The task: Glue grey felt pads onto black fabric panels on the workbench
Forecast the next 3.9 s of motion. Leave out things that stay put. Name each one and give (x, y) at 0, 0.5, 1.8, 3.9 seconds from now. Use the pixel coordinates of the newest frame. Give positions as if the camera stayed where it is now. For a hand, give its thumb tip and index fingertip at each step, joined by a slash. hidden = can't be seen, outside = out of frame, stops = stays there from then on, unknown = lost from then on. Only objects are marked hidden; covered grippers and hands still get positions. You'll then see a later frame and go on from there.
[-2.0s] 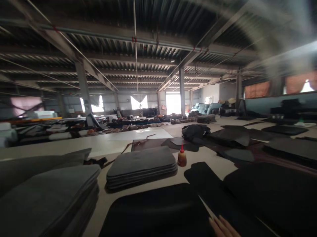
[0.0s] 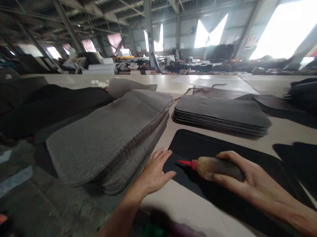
glue bottle with red nozzle: (215, 169) (199, 169) (186, 165) outside
left hand: (173, 174)/(171, 153) (172, 175)/(170, 154) (172, 175)/(170, 155) (168, 167)/(165, 152)
right hand: (217, 174)/(216, 163) (201, 172)/(200, 161) (193, 166)/(187, 161) outside

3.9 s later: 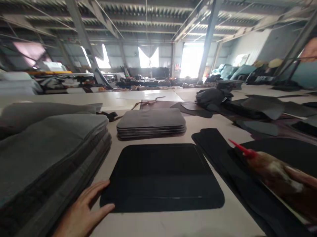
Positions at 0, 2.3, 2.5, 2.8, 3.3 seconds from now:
grey felt pad: (45, 145) (45, 145) (29, 168) (30, 169) (17, 157)
left hand: (110, 200)/(108, 183) outside outside unknown

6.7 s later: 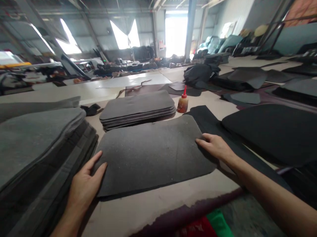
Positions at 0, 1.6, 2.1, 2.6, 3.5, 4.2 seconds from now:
grey felt pad: (154, 156) (163, 158) (159, 159) (156, 157) (156, 160) (156, 160)

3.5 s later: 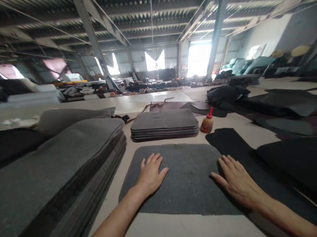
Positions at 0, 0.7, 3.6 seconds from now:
grey felt pad: (181, 178) (181, 178) (183, 56)
left hand: (165, 168)/(163, 159) (175, 153)/(178, 147) (128, 71)/(128, 72)
right hand: (211, 174)/(218, 160) (178, 155)/(176, 147) (218, 66)/(216, 65)

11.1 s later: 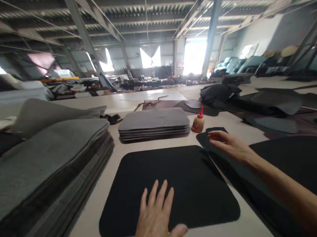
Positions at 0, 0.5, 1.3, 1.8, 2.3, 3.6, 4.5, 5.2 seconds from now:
glue bottle with red nozzle: (198, 123) (192, 131) (178, 150) (137, 188) (134, 193) (127, 181) (153, 147) (217, 143)

